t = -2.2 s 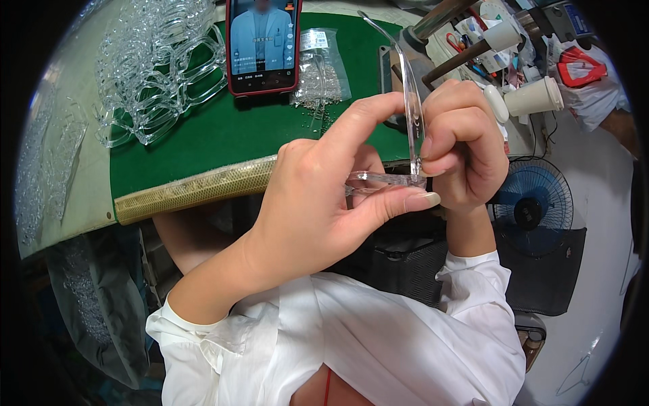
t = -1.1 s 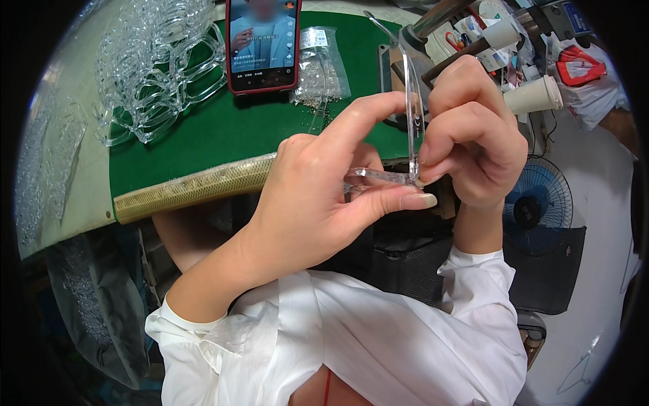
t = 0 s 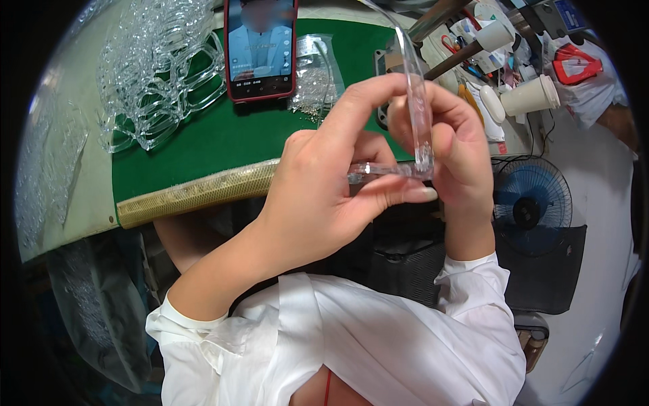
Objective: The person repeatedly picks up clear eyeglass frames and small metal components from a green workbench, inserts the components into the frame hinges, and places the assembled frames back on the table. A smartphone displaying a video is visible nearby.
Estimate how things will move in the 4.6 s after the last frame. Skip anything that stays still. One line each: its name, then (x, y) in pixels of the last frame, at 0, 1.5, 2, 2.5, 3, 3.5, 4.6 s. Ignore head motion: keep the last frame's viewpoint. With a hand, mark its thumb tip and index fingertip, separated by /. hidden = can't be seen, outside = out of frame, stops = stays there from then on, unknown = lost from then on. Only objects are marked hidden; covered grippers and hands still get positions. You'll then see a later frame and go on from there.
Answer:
clear eyeglass frame: (398, 170) (491, 47) (113, 278) (158, 272) (222, 231) (217, 228) (226, 229)
left hand: (401, 180)/(397, 83) (472, 75)/(470, 57) unknown

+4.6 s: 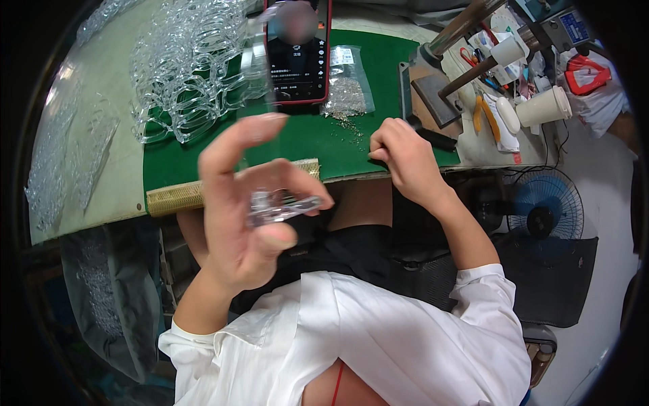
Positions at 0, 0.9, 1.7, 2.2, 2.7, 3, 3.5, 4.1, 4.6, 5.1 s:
clear eyeglass frame: (276, 210) (410, 189) (409, 188) (410, 193) (409, 190) stops
left hand: (291, 239)/(261, 110) (430, 216)/(406, 117) (429, 212)/(402, 126) (430, 218)/(406, 126) (430, 216)/(404, 128) (429, 214)/(405, 127) (433, 210)/(405, 123) (430, 209)/(406, 125) (431, 209)/(417, 137) (425, 211)/(410, 127)
right hand: (378, 148)/(384, 146) (413, 179)/(427, 155) (413, 173)/(424, 152) (413, 175)/(425, 156) (409, 178)/(421, 155) (411, 177)/(424, 154) (413, 174)/(424, 152) (417, 186)/(424, 151) (421, 196)/(426, 150) (415, 177)/(426, 141)

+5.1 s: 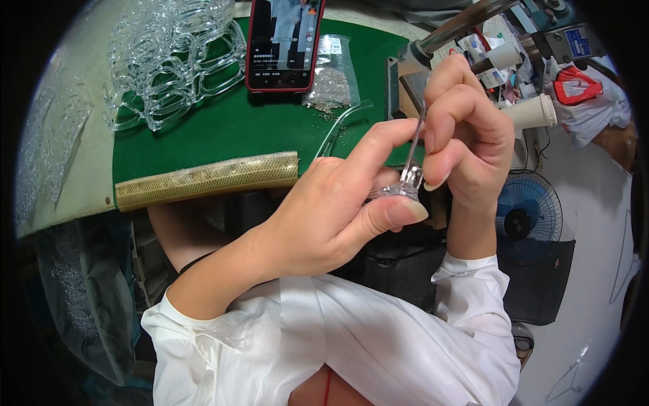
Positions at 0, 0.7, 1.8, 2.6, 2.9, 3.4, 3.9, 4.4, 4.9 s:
clear eyeglass frame: (404, 186) (432, 117) (493, 68) (69, 262) (58, 222) (53, 201) (49, 151) hidden hidden
left hand: (425, 215)/(405, 123) (451, 140)/(431, 77) (481, 86)/(464, 86) (54, 265)/(68, 251) (44, 226)/(49, 210) (60, 176)/(49, 149) (53, 162)/(66, 123) unknown
right hand: (412, 177)/(425, 139) (447, 127)/(434, 111) unknown

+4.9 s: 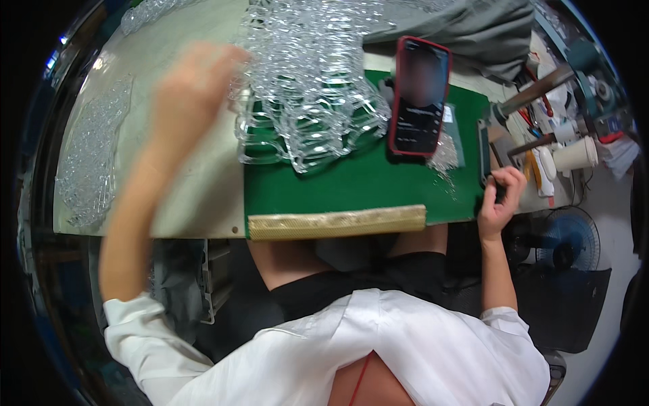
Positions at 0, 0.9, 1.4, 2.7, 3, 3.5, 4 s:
clear eyeglass frame: hidden (366, 223) (421, 280) (421, 266) (420, 269) (491, 251) (495, 248)
left hand: (206, 79)/(221, 57) (366, 157)/(360, 139) (434, 311)/(407, 205) (434, 295)/(411, 201) (429, 304)/(408, 199) (490, 266)/(497, 196) (497, 264)/(505, 200)
right hand: (493, 182)/(495, 174) (463, 200)/(461, 189) (456, 196)/(457, 192) (452, 196)/(455, 193) (450, 198)/(457, 193) (522, 248)/(520, 227) (512, 249)/(518, 229)

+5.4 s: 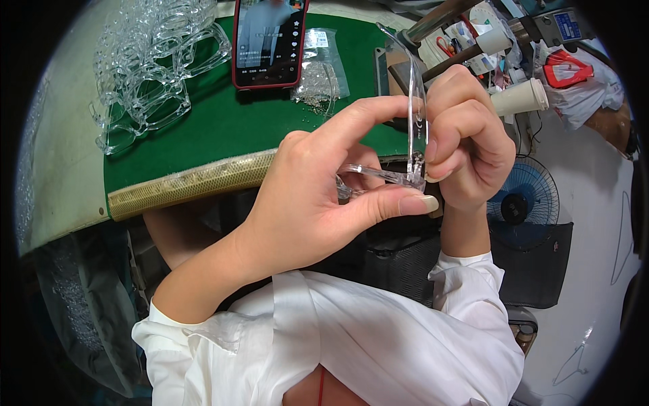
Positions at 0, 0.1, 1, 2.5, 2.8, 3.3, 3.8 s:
clear eyeglass frame: (393, 178) (394, 177) (474, 64) (260, 93) (117, 247) (167, 217) (194, 218)
left hand: (417, 209)/(404, 104) (418, 206)/(406, 104) (449, 93)/(456, 82) (182, 141)/(238, 45) (56, 200)/(57, 153) (157, 233)/(162, 101) (192, 243)/(169, 102)
right hand: (413, 168)/(423, 142) (414, 169)/(426, 140) (497, 73)/(479, 58) (363, 139)/(358, 119) (359, 144)/(352, 133) (351, 136)/(349, 130) (339, 136)/(345, 131)

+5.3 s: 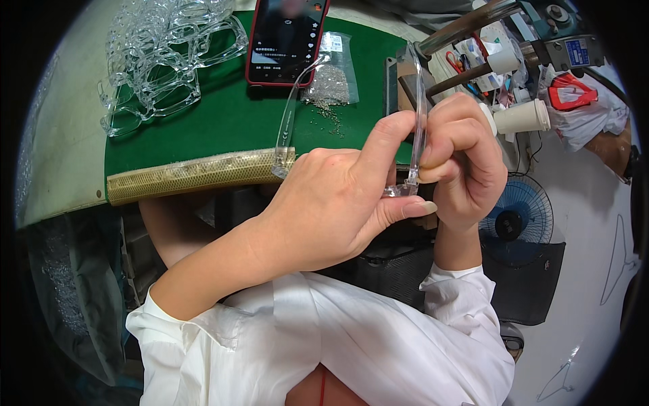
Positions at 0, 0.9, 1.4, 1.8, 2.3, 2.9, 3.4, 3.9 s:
clear eyeglass frame: (404, 186) (403, 184) (402, 188) (410, 182) (417, 191) (452, 114) (493, 81) (494, 77)
left hand: (424, 209)/(405, 117) (420, 208)/(406, 123) (428, 222)/(409, 127) (440, 206)/(419, 123) (444, 237)/(424, 129) (462, 142)/(451, 90) (479, 99)/(462, 92) (480, 93)/(461, 91)
right hand: (417, 169)/(424, 147) (409, 166)/(423, 148) (408, 175)/(426, 149) (415, 200)/(429, 151) (427, 195)/(449, 150) (463, 121)/(452, 102) (518, 80)/(507, 75) unknown

